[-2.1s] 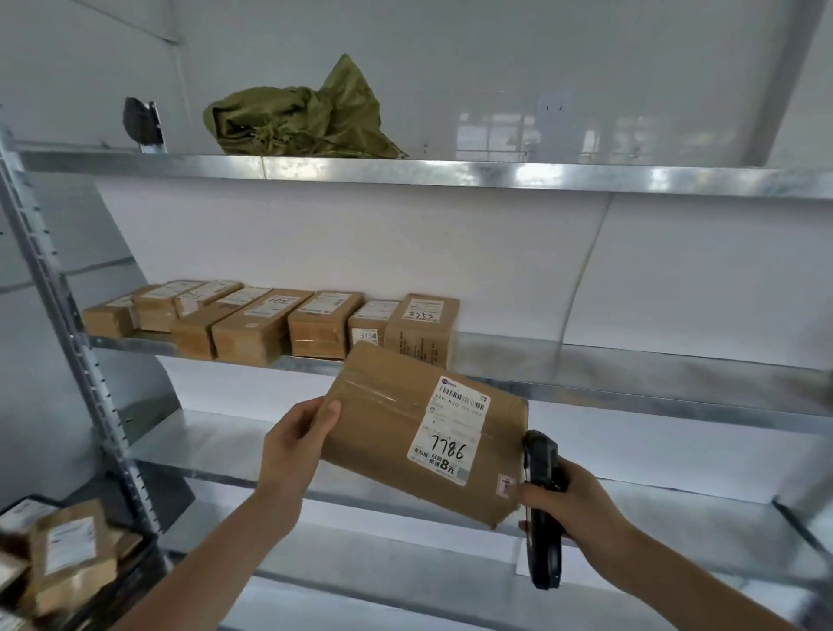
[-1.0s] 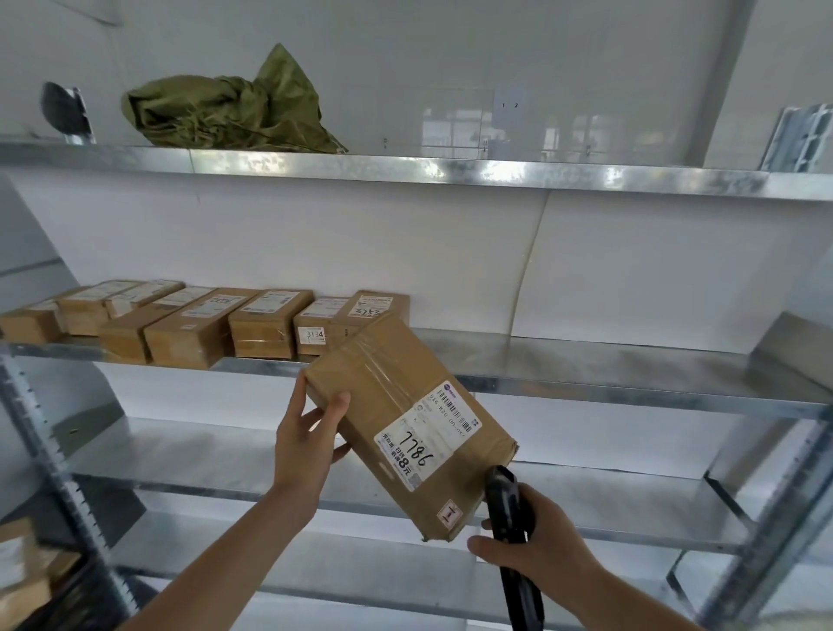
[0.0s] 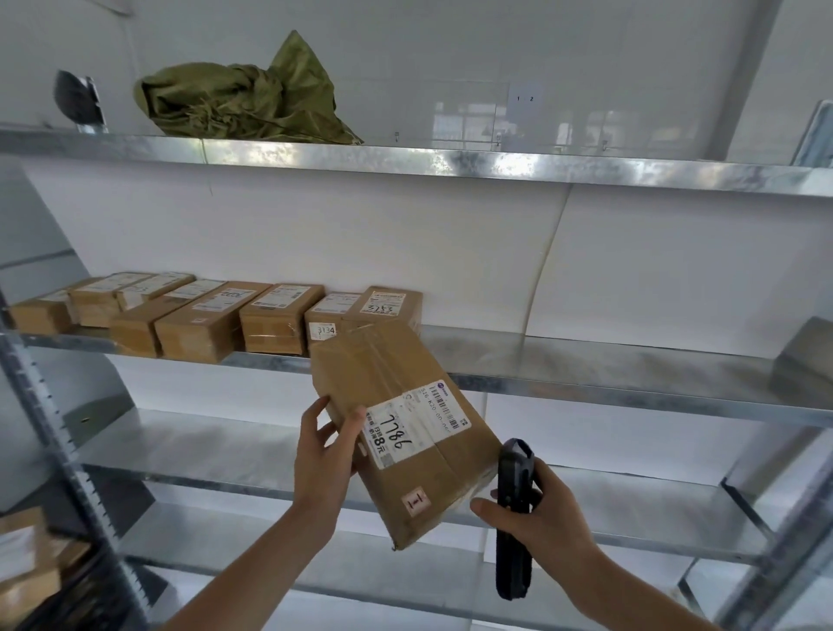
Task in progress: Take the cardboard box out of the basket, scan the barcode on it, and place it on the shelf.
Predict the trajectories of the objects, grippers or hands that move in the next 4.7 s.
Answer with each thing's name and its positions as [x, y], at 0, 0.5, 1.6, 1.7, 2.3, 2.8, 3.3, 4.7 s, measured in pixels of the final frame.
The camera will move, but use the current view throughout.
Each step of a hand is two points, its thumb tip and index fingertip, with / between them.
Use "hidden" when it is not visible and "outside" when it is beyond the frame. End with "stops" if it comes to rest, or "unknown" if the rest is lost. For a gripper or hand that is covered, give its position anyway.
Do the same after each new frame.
large cardboard box marked 7786: [404, 429] [433, 441] [439, 437] [439, 437] [444, 428] [449, 422] [469, 409] [446, 340]
black handheld barcode scanner: [514, 517] [527, 515] [573, 491] [573, 490] [571, 474] [574, 464] [555, 461] [504, 367]
left hand: [366, 405]/[340, 396] [396, 414]/[393, 396] [410, 411]/[402, 384] [409, 411]/[401, 383] [414, 403]/[407, 377] [421, 399]/[412, 371] [432, 383]/[423, 370] [422, 350]/[417, 334]
right hand: [470, 510]/[495, 475] [490, 521]/[489, 471] [568, 545]/[566, 465] [571, 548]/[567, 465] [567, 525]/[561, 446] [574, 511]/[564, 437] [533, 512]/[526, 430] [487, 381]/[483, 343]

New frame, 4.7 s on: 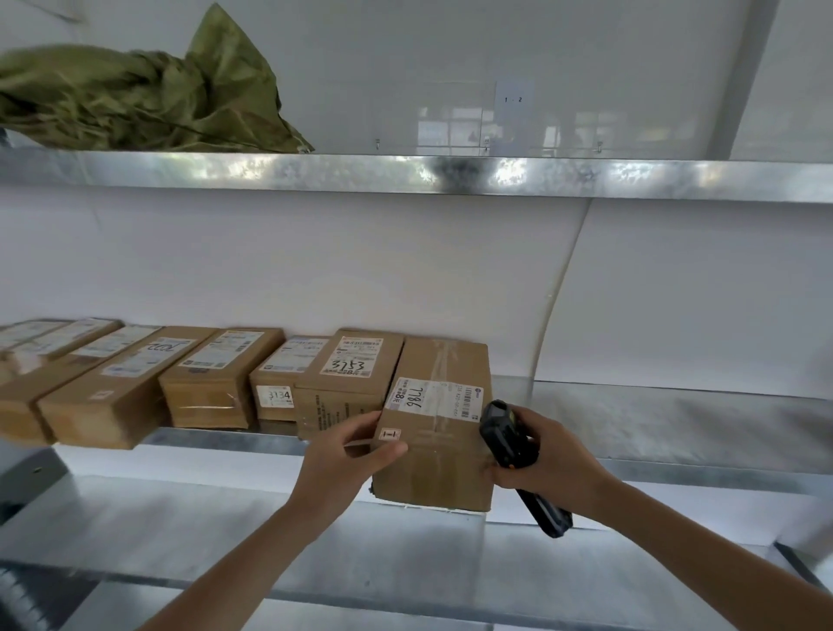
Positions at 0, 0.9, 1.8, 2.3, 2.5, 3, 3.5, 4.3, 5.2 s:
black handheld barcode scanner: [518, 455] [543, 426] outside outside outside outside outside outside outside
left hand: [402, 439]/[395, 412] [382, 409]/[368, 414] unknown
right hand: [495, 476]/[487, 418] [502, 445]/[509, 377] unknown

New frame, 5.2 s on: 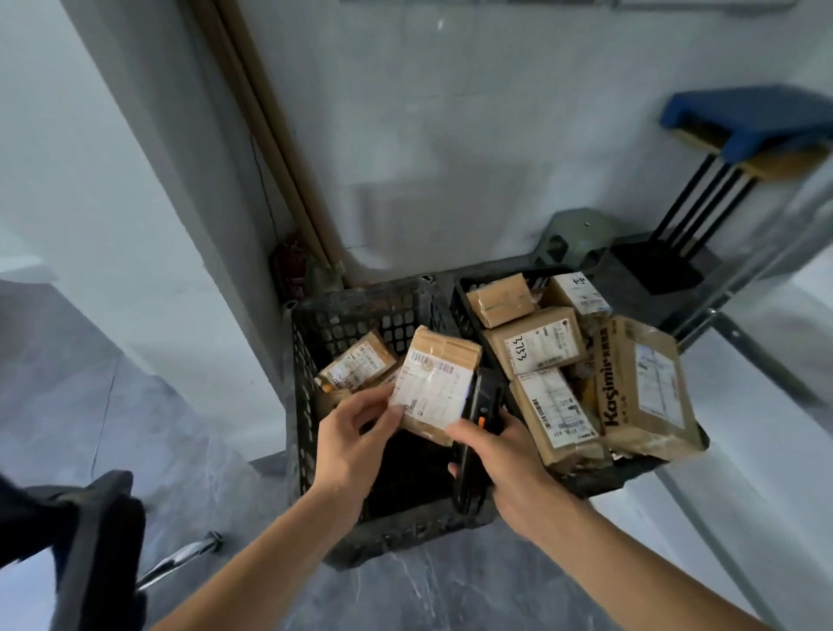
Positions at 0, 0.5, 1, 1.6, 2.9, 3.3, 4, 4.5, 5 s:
black handheld barcode scanner: [479, 432] [620, 546] outside outside hidden hidden hidden hidden hidden
small cardboard box with white label: [433, 384] [522, 463] [620, 604] outside hidden hidden hidden hidden hidden
left hand: [401, 407]/[398, 386] [487, 498]/[475, 457] [577, 602]/[570, 591] outside unknown
right hand: [444, 430]/[449, 400] [569, 529]/[582, 494] outside outside unknown

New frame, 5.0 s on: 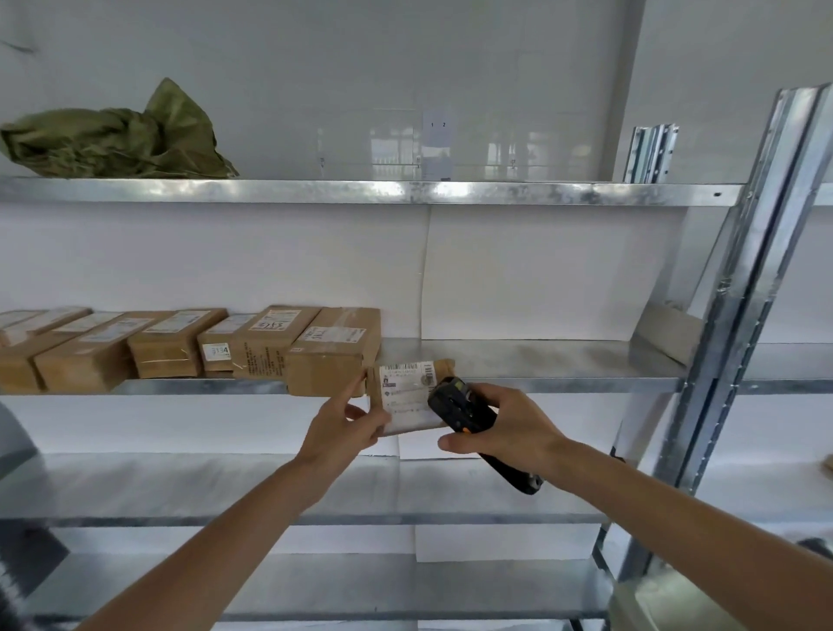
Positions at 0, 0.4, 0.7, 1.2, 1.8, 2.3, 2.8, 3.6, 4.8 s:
black handheld barcode scanner: [471, 416] [471, 366] [457, 358] [438, 360] [426, 348] [420, 340] [432, 336] [296, 303] outside
small cardboard box with white label: [411, 394] [427, 376] [419, 369] [408, 369] [399, 361] [396, 353] [397, 357] [397, 357] hidden
left hand: [389, 409]/[376, 372] [420, 377]/[400, 362] [426, 370]/[401, 364] [401, 365]/[395, 361] [395, 350]/[393, 347] [392, 344]/[390, 340] [394, 336]/[378, 330] [218, 310]/[211, 292] outside
right hand: [440, 443]/[447, 409] [451, 388]/[456, 366] [437, 378]/[445, 356] [425, 377]/[426, 351] [418, 363]/[416, 341] [414, 354]/[411, 334] [423, 351]/[425, 333] [280, 330]/[279, 291] outside

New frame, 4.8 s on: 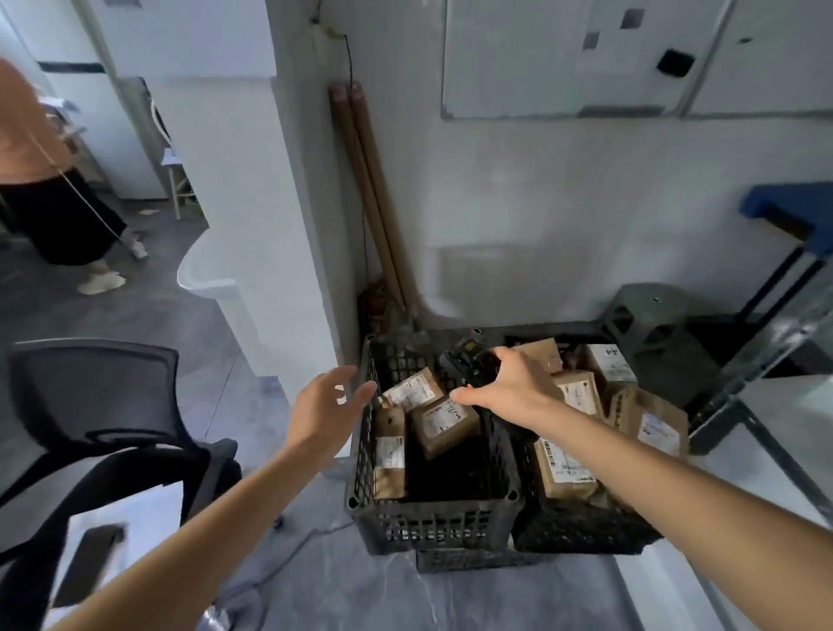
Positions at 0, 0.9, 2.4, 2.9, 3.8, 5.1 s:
black handheld barcode scanner: [471, 367] [431, 428] [425, 443] [437, 416] [762, 373] hidden
long narrow cardboard box with a hole: [389, 451] [389, 451] [403, 448] [409, 413] [673, 297] hidden
left hand: [373, 381]/[358, 369] [398, 444]/[382, 442] [397, 465]/[389, 455] [401, 422]/[393, 410] [639, 337]/[629, 316] unknown
right hand: [445, 394]/[480, 359] [418, 442]/[439, 423] [420, 459]/[421, 446] [427, 426]/[429, 419] [702, 367]/[713, 346] unknown

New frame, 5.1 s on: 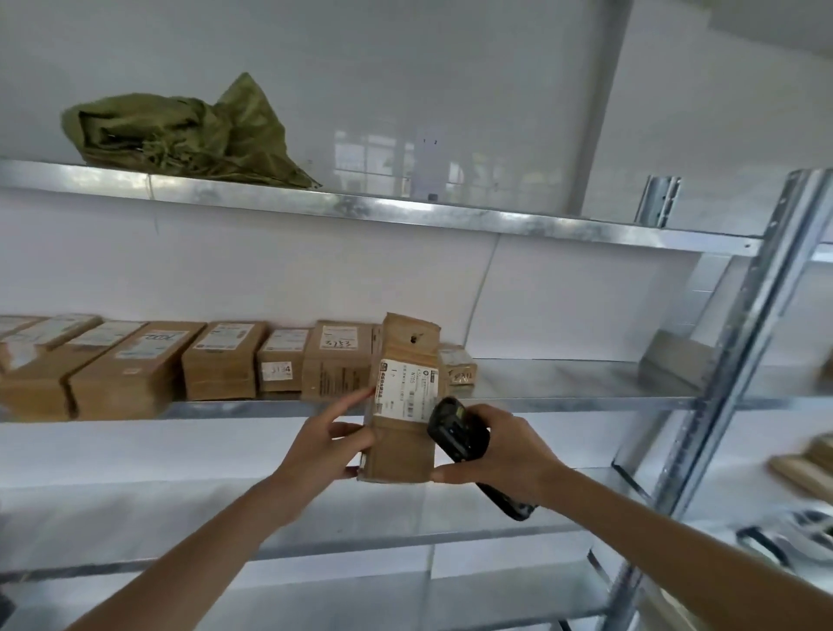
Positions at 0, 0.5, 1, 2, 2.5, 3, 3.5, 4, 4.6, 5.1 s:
black handheld barcode scanner: [466, 440] [578, 428] [639, 428] [652, 436] [641, 428] [562, 396] [532, 374] [524, 366] [515, 324] [104, 404]
long narrow cardboard box with a hole: [405, 398] [509, 398] [557, 396] [607, 405] [610, 412] [539, 383] [512, 366] [506, 358] [538, 369] hidden
left hand: [379, 431]/[378, 386] [485, 426]/[483, 381] [529, 424]/[526, 379] [578, 420]/[573, 387] [602, 434]/[583, 403] [542, 406]/[536, 378] [511, 377]/[505, 364] [503, 372]/[495, 360] [483, 322]/[465, 302] outside
right hand: [430, 479]/[451, 428] [564, 472]/[577, 415] [640, 471]/[636, 405] [643, 484]/[628, 405] [633, 459]/[613, 395] [553, 419]/[540, 374] [524, 389]/[514, 360] [519, 383]/[508, 357] [515, 347]/[498, 318] [82, 483]/[59, 395]

